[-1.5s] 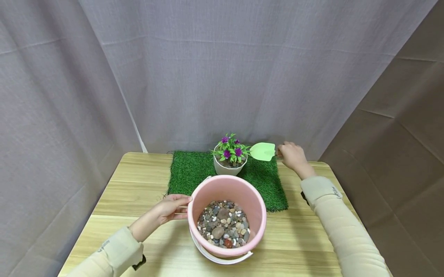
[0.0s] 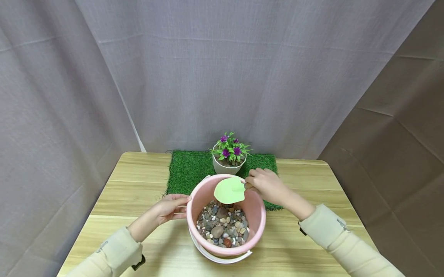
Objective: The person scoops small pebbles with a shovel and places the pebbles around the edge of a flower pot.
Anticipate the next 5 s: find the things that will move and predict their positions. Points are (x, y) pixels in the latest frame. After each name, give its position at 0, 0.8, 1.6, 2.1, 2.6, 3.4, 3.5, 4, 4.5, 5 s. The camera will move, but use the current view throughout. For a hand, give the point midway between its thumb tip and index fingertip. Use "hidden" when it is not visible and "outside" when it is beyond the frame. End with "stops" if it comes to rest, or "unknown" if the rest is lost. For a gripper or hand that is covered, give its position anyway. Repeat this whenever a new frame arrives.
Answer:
light green garden shovel: (231, 190) (228, 211) (222, 211) (216, 216) (216, 218) (220, 203) (221, 200) (234, 185) (248, 176) (259, 169)
scoop of small pebbles: hidden hidden hidden hidden (204, 228) (206, 210) (208, 207) (220, 188) (235, 176) (246, 167)
right hand: (254, 187) (243, 202) (241, 201) (238, 210) (237, 209) (244, 195) (246, 193) (258, 181) (272, 174) (281, 170)

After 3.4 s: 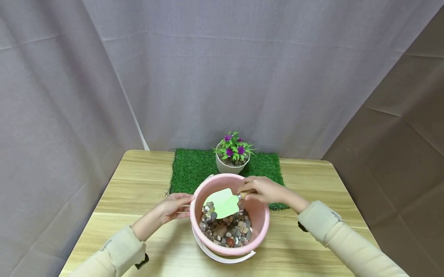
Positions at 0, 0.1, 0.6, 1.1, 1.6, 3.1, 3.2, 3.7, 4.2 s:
light green garden shovel: (223, 203) (224, 200) (237, 185) (252, 176) (263, 169) (255, 150) (254, 150) (254, 142) (267, 135)
scoop of small pebbles: (210, 210) (211, 207) (224, 188) (239, 176) (249, 167) hidden hidden hidden hidden
right hand: (248, 195) (249, 193) (262, 181) (277, 174) (285, 170) (273, 153) (273, 152) (275, 145) (287, 138)

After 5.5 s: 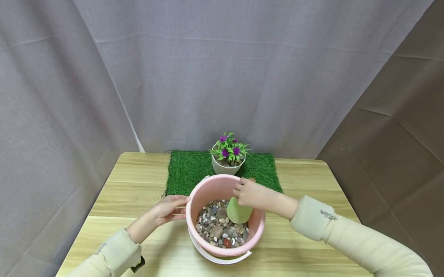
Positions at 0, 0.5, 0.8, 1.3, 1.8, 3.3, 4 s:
light green garden shovel: (239, 209) (241, 216) (240, 215) (236, 228) (230, 230) (237, 188) (240, 184)
scoop of small pebbles: hidden hidden hidden hidden (221, 237) (228, 192) (232, 188)
right hand: (251, 197) (253, 199) (253, 199) (249, 216) (245, 218) (261, 181) (265, 179)

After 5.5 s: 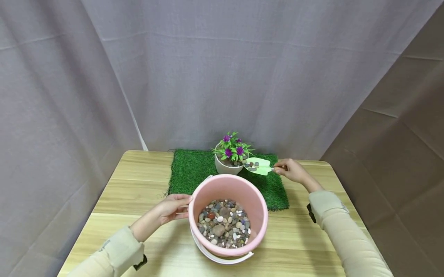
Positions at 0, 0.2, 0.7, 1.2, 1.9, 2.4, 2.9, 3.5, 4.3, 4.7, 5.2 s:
light green garden shovel: (259, 166) (259, 166) (257, 159) (254, 154) (248, 146) (247, 140) (262, 136) (255, 137) (228, 206) (227, 212) (228, 213)
right hand: (281, 169) (278, 169) (275, 162) (271, 155) (267, 149) (269, 140) (285, 138) (281, 141) (249, 201) stops

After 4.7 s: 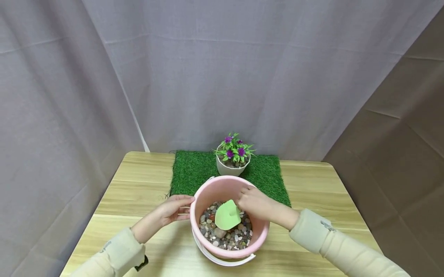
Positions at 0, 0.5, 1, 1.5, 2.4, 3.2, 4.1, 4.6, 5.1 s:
light green garden shovel: (228, 214) (230, 215) (226, 212) (220, 219) (222, 206) (231, 190) (253, 170) (249, 169) (249, 165)
scoop of small pebbles: hidden hidden hidden hidden (209, 211) (220, 191) (244, 168) (241, 167) (240, 164)
right hand: (249, 204) (252, 205) (245, 203) (238, 214) (246, 200) (256, 187) (276, 171) (272, 175) (269, 168)

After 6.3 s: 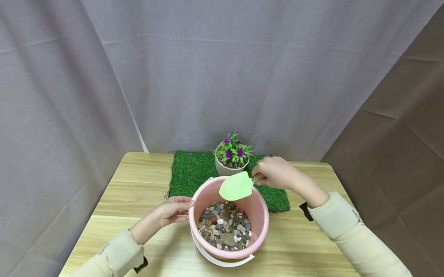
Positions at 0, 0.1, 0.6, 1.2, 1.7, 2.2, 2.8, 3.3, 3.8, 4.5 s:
light green garden shovel: (237, 186) (236, 191) (233, 213) (232, 219) (227, 224) (220, 227) (219, 218) (229, 206) (236, 191) (248, 176)
scoop of small pebbles: hidden hidden hidden hidden hidden (209, 234) (206, 225) (216, 211) (223, 194) (236, 175)
right hand: (265, 183) (263, 186) (254, 204) (249, 210) (246, 216) (239, 220) (242, 210) (252, 201) (260, 188) (273, 176)

